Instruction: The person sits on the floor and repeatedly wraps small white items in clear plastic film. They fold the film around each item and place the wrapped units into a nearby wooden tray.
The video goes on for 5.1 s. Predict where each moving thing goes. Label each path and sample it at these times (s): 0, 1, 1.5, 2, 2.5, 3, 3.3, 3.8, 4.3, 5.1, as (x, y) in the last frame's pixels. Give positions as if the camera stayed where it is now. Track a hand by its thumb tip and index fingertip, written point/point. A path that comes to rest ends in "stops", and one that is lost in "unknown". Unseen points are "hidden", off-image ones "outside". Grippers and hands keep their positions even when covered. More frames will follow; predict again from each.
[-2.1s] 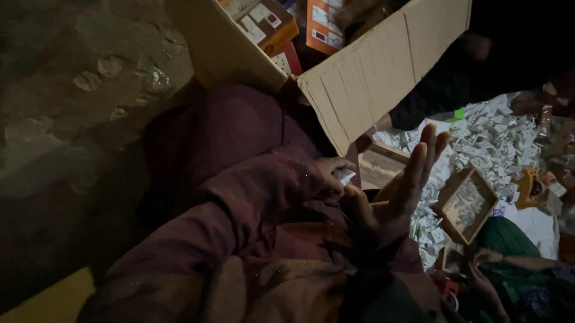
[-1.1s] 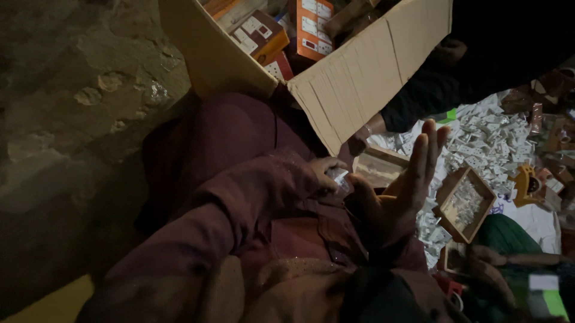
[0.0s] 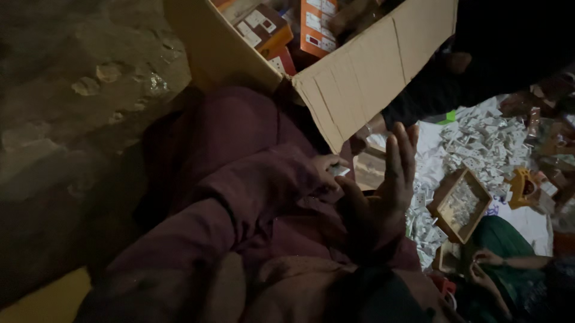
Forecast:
clear plastic film pouch: (339, 171) (341, 173) (343, 173) (344, 180) (345, 181) (342, 180) (342, 177) (345, 183) (340, 174) (341, 173)
right hand: (334, 176)/(388, 135) (334, 178)/(375, 141) (339, 174)/(370, 140) (356, 163)/(405, 130) (340, 198)/(344, 161) (361, 171)/(385, 143) (338, 187)/(347, 154) (340, 191)/(338, 171) (346, 189)/(342, 170) (344, 184)/(346, 167)

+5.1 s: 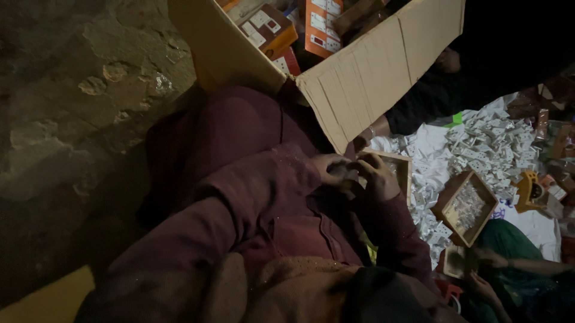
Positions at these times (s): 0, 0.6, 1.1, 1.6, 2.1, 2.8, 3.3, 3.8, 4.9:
small white socket plate: (341, 170) (343, 161) (346, 156) (353, 162) (357, 166) (346, 146) (347, 142) (345, 143) (350, 157)
clear plastic film pouch: (345, 171) (346, 162) (348, 158) (353, 163) (357, 167) (345, 143) (345, 142) (342, 141) (347, 153)
left hand: (345, 182)/(352, 164) (347, 182)/(356, 153) (349, 176)/(359, 142) (355, 183)/(365, 143) (360, 187)/(363, 141) (344, 166)/(355, 156) (344, 161)/(349, 126) (347, 163)/(357, 127) (345, 166)/(357, 170)
right hand: (348, 183)/(350, 165) (353, 163)/(356, 162) (353, 164)/(359, 158) (354, 166)/(363, 170) (373, 161)/(369, 157) (349, 162)/(357, 154) (357, 158)/(361, 150) (354, 158)/(356, 140) (360, 162)/(364, 143)

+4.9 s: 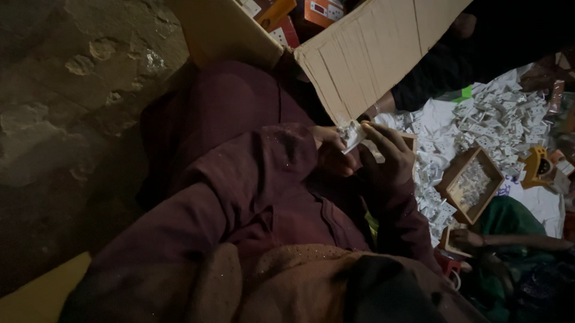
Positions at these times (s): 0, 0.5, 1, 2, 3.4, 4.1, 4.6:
left hand: (346, 147)/(359, 151) (341, 148)/(355, 153) (351, 147)/(354, 120) (347, 156)/(352, 112) (341, 132)/(348, 97) (347, 155)/(350, 113) (353, 129)/(354, 120)
right hand: (362, 143)/(366, 122) (363, 148)/(368, 134) (346, 146)/(351, 130) (356, 142)/(359, 137) (347, 143)/(351, 135) (344, 149)/(346, 142) (348, 141)/(352, 143)

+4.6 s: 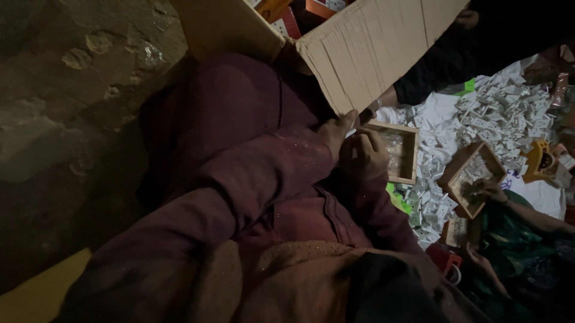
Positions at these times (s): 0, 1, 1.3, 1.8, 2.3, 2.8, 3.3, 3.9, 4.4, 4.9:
small white socket plate: (350, 133) (349, 133) (347, 131) (347, 131) (360, 130) (357, 120) (359, 121) (365, 119) (352, 111) (348, 124)
clear plastic film pouch: (351, 134) hidden hidden (349, 132) (361, 131) (358, 121) hidden hidden (353, 112) (351, 125)
left hand: (353, 124)/(355, 114) (345, 117)/(332, 128) (340, 121)/(323, 122) (329, 140)/(346, 108) (358, 127)/(358, 101) (356, 130)/(350, 83) (355, 126)/(362, 89) (363, 131)/(367, 83) (357, 102)/(345, 64) (359, 140)/(353, 86)
right hand: (349, 136)/(353, 138) (348, 138)/(350, 135) (363, 136)/(365, 130) (347, 139)/(349, 135) (361, 134)/(364, 137) (361, 128)/(364, 125) (356, 131)/(359, 131) (365, 125)/(369, 127) (358, 128)/(366, 111) (360, 134)/(365, 124)

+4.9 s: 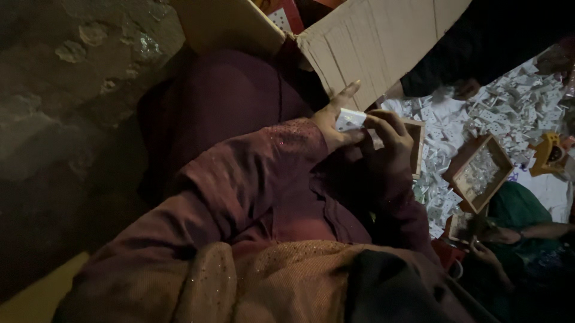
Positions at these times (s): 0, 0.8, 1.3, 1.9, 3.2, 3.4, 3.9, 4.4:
clear plastic film pouch: (353, 122) (360, 117) (359, 125) (358, 127) (361, 126) (364, 126) (362, 126) (360, 140)
left hand: (361, 137)/(357, 81) (363, 137)/(364, 95) (363, 115)/(360, 110) (346, 142)/(357, 91) (359, 137)/(360, 78) (353, 139)/(359, 79) (369, 129)/(375, 89) (344, 143)/(378, 113)
right hand: (362, 132)/(368, 121) (369, 121)/(373, 120) (362, 131)/(368, 129) (364, 129)/(364, 130) (369, 134)/(361, 132) (372, 130)/(363, 135) (363, 128)/(356, 136) (386, 122)/(379, 135)

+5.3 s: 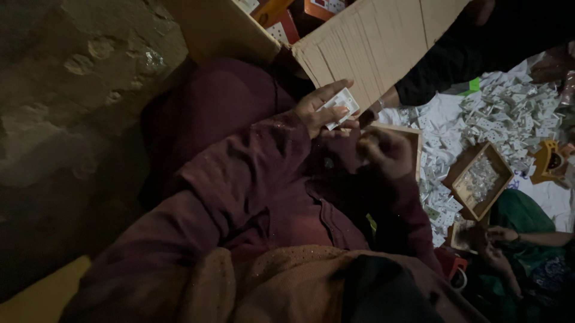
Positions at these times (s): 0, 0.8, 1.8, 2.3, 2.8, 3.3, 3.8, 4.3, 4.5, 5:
small white socket plate: (340, 108) (327, 100) (329, 105) (336, 114) (334, 126) (337, 145) (337, 149) stops
clear plastic film pouch: (358, 146) (350, 140) (369, 135) (366, 136) (360, 138) (356, 139) (355, 144) stops
left hand: (344, 110)/(349, 82) (335, 104)/(331, 76) (340, 115)/(337, 82) (345, 125)/(346, 90) (338, 140)/(353, 105) (349, 150)/(337, 119) (337, 153)/(354, 117) (341, 157)/(361, 117) stops
right hand: (366, 144)/(362, 136) (346, 149)/(348, 136) (373, 138)/(377, 135) (366, 139)/(372, 131) (364, 147)/(363, 131) (357, 137)/(358, 127) (366, 132)/(366, 127) (363, 131)/(367, 126) (368, 130)/(371, 123) (363, 133)/(368, 125)

